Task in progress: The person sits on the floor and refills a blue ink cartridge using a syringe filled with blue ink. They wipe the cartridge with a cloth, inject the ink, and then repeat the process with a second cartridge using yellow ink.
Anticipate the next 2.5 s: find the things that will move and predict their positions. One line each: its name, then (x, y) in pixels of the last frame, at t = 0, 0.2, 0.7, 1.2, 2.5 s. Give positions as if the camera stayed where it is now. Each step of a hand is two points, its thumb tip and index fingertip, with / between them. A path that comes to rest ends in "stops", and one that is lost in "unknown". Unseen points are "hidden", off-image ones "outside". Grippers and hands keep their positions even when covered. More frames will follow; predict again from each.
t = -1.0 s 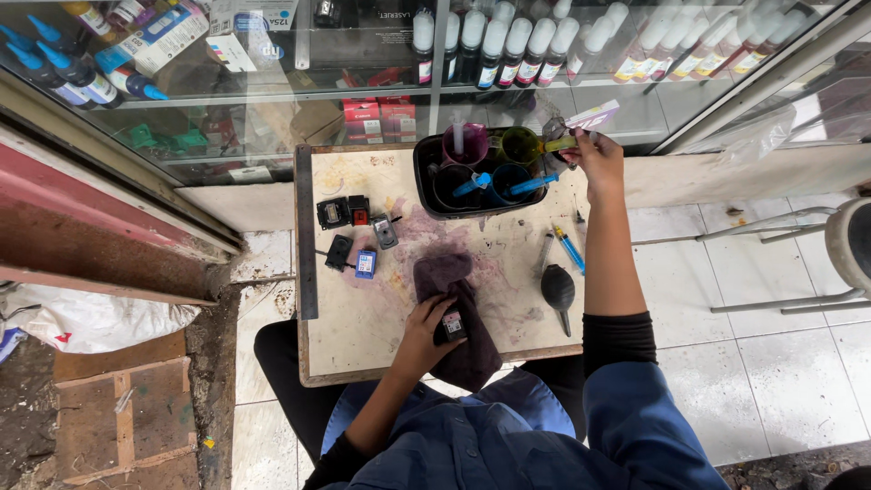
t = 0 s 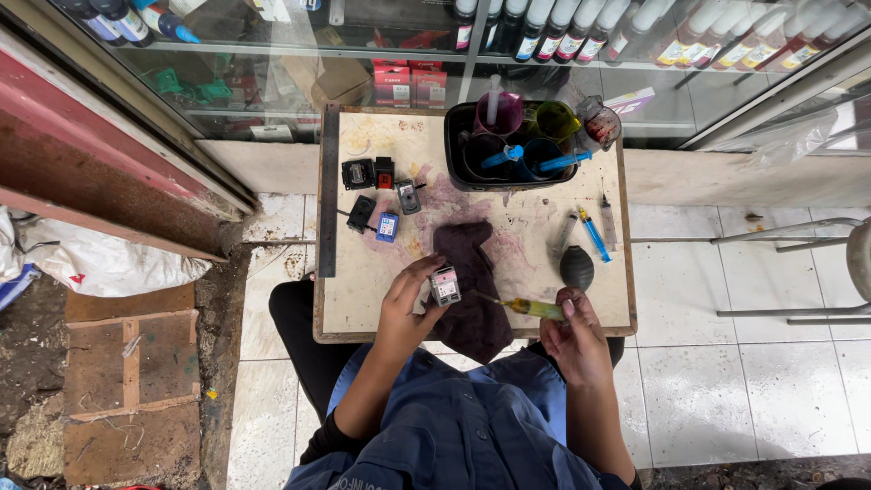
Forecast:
left hand: (453, 295)/(441, 263) (451, 298)/(444, 265) (444, 296)/(439, 264) (441, 295)/(444, 265) (437, 295)/(456, 272)
right hand: (571, 303)/(561, 299) (566, 308)/(558, 303) (606, 315)/(561, 303) (594, 308)/(556, 305) (588, 307)/(556, 304)

